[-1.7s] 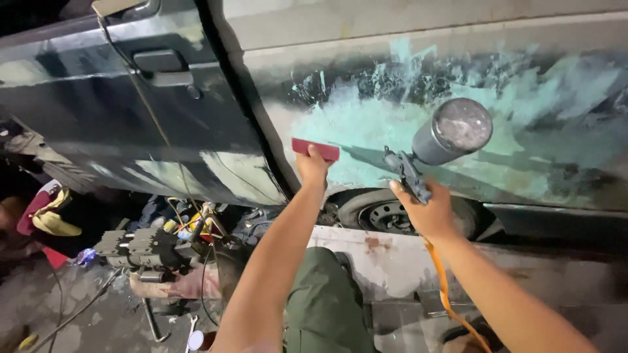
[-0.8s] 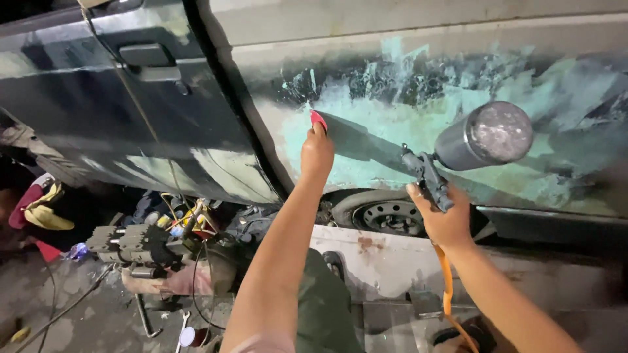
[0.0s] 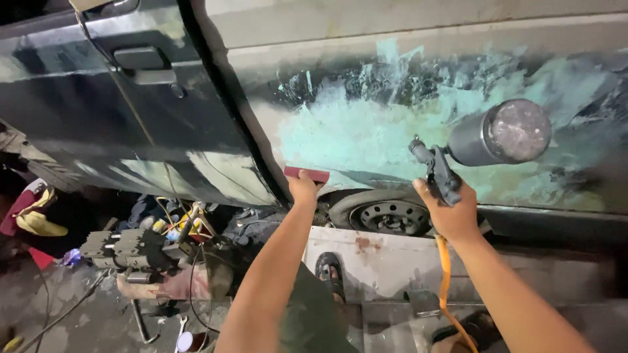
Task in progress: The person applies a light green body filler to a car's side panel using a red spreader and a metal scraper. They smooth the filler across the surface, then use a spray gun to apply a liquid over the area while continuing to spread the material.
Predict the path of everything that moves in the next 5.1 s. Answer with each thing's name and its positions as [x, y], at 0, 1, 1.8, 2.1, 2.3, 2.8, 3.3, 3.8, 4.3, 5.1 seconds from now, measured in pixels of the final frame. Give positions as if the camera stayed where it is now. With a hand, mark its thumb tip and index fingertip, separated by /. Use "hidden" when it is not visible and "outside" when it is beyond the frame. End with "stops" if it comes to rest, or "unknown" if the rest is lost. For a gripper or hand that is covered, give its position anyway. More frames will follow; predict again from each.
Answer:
red plastic spreader: [306, 175] [342, 159] [323, 169] [323, 185] [324, 183] [347, 178] [359, 180] [365, 189] [386, 176] [384, 163]
gray spray gun with orange hose: [459, 153] [477, 169] [456, 178] [429, 176] [431, 176] [452, 167] [487, 190] [513, 191] [512, 187] [546, 187]
left hand: [307, 168]/[296, 169] [342, 157]/[329, 156] [321, 168]/[311, 167] [317, 180]/[315, 180] [321, 181]/[317, 182] [347, 172]/[339, 173] [357, 176]/[346, 176] [364, 184]/[354, 185] [381, 175]/[368, 177] [383, 160]/[371, 163]
right hand: [415, 178]/[427, 179] [423, 199]/[440, 216] [411, 200]/[422, 219] [390, 199]/[400, 213] [396, 209]/[409, 213] [412, 191]/[430, 202] [443, 210]/[457, 211] [472, 211]/[478, 222] [472, 212]/[486, 219] [491, 201]/[506, 201]

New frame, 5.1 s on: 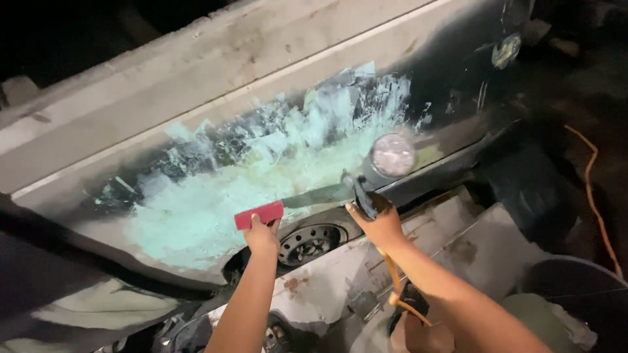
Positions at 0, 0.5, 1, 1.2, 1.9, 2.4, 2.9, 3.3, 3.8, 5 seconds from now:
red plastic spreader: [259, 215] [255, 190] [216, 126] [251, 128] [181, 236] [185, 207] [285, 159] [204, 199] [133, 222] [195, 255]
gray spray gun with orange hose: [374, 176] [378, 161] [371, 156] [369, 148] [349, 140] [418, 98] [470, 85] [389, 102] [279, 161] [252, 156]
left hand: [254, 214]/[249, 220] [254, 187]/[242, 194] [218, 147]/[214, 139] [251, 147]/[252, 146] [183, 237]/[184, 237] [194, 211]/[176, 207] [286, 159]/[290, 172] [203, 200]/[190, 200] [151, 231]/[133, 227] [177, 252]/[193, 247]
right hand: [346, 206]/[358, 200] [345, 192]/[358, 190] [336, 192]/[351, 187] [329, 191]/[345, 184] [317, 179]/[337, 190] [380, 133]/[393, 132] [425, 117]/[446, 120] [361, 138]/[376, 144] [278, 202]/[290, 205] [249, 202]/[261, 198]

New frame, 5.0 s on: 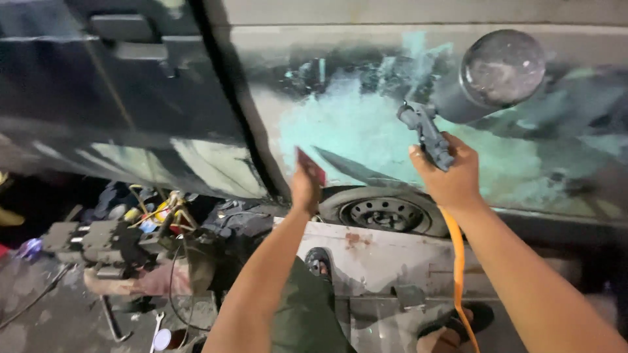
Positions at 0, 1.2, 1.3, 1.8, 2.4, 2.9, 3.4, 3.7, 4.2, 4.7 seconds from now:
red plastic spreader: [310, 167] [335, 125] [330, 136] [356, 130] [408, 137] [457, 144] [439, 177] [496, 119] [464, 162] [502, 154]
gray spray gun with orange hose: [450, 106] [506, 111] [515, 113] [598, 136] outside outside [626, 166] outside outside outside
left hand: [300, 155]/[311, 159] [325, 126]/[326, 122] [324, 133]/[322, 130] [351, 129]/[348, 124] [419, 142]/[403, 130] [463, 146]/[442, 128] [445, 169]/[424, 175] [494, 122]/[479, 117] [463, 157]/[450, 158] [499, 152]/[486, 152]
right hand: [414, 150]/[426, 152] [456, 148]/[468, 152] [461, 149]/[472, 155] [524, 164]/[534, 172] [550, 173]/[556, 182] [561, 180]/[562, 195] [559, 177]/[559, 189] [570, 174]/[572, 187] outside outside

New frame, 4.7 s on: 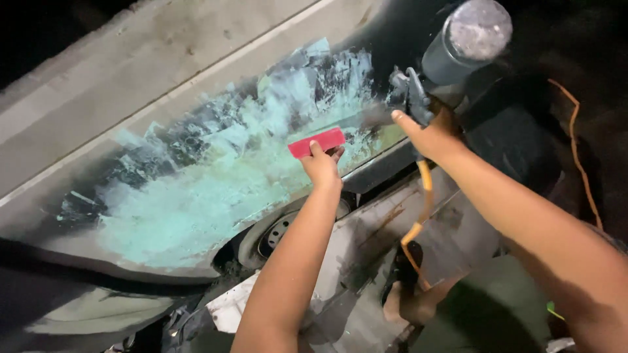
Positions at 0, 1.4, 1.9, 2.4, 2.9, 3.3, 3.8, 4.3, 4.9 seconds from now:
red plastic spreader: [316, 142] [255, 286] [260, 311] [266, 280] [279, 291] [266, 279] [269, 271] [317, 305] [298, 324]
gray spray gun with orange hose: [438, 73] [390, 237] [377, 250] [374, 256] [367, 255] stops
metal scraper: [358, 281] [358, 281] [358, 281] [358, 281] [358, 281] [351, 276] [338, 267] [322, 272] [289, 305]
left hand: [310, 144]/[308, 146] [246, 301]/[247, 303] [254, 315]/[254, 313] [271, 284]/[263, 278] [269, 285]/[279, 293] [255, 280]/[267, 282] [268, 276]/[269, 268] [308, 306]/[312, 292] [297, 326]/[302, 320]
right hand: [395, 116]/[428, 114] [421, 248]/[421, 240] [404, 269]/[403, 261] [401, 276]/[399, 256] [376, 301]/[363, 282] [384, 302]/[375, 295] [345, 265]/[350, 265] [326, 265]/[332, 260] [322, 309]/[296, 316]

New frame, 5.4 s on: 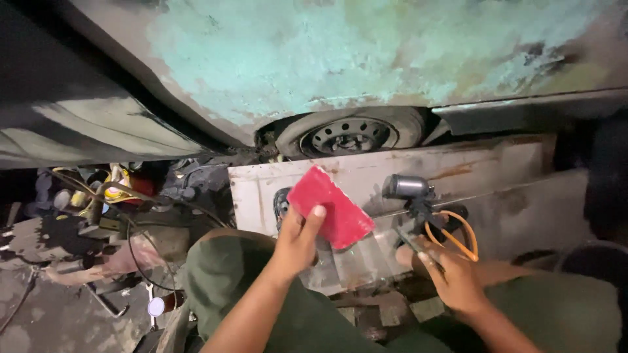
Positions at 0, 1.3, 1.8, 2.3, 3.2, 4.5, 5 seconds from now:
red plastic spreader: [330, 207] [327, 218] [366, 234] [344, 234] [355, 268] [343, 254] [373, 274]
metal scraper: [412, 242] [396, 229] [418, 201] [371, 231] [408, 243] [408, 256] [409, 243]
left hand: [322, 208]/[328, 201] [315, 221]/[317, 200] [337, 237]/[353, 228] [330, 223]/[337, 215] [352, 274]/[357, 274] [325, 246]/[333, 235] [376, 283]/[371, 271]
right hand: [424, 253]/[415, 237] [409, 241]/[395, 233] [432, 201]/[427, 192] [397, 248]/[375, 237] [415, 240]/[416, 211] [434, 276]/[419, 263] [426, 241]/[426, 242]

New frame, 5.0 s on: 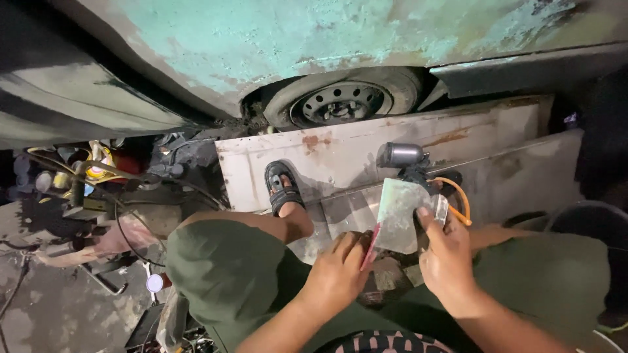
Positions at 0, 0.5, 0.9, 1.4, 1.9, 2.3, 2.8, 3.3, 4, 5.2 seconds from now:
red plastic spreader: [370, 247] [357, 244] [344, 226] [376, 232] [356, 229] [353, 239] [358, 232] [370, 234] [328, 213] [226, 29]
metal scraper: [406, 215] [404, 222] [402, 230] [401, 202] [403, 207] [387, 238] [408, 219] [408, 211] [414, 212] [412, 18]
left hand: [373, 255]/[368, 244] [345, 226]/[351, 240] [328, 215]/[338, 214] [362, 250]/[367, 235] [345, 217]/[357, 218] [338, 221]/[347, 219] [359, 238]/[353, 230] [364, 247]/[357, 247] [319, 216]/[325, 210] [230, 23]/[226, 29]
right hand: [423, 212]/[424, 212] [428, 236]/[409, 220] [426, 246]/[414, 235] [415, 207]/[415, 215] [426, 223]/[427, 234] [408, 270]/[396, 250] [429, 218]/[424, 221] [428, 207]/[423, 200] [430, 224]/[426, 213] [394, 22]/[408, 22]

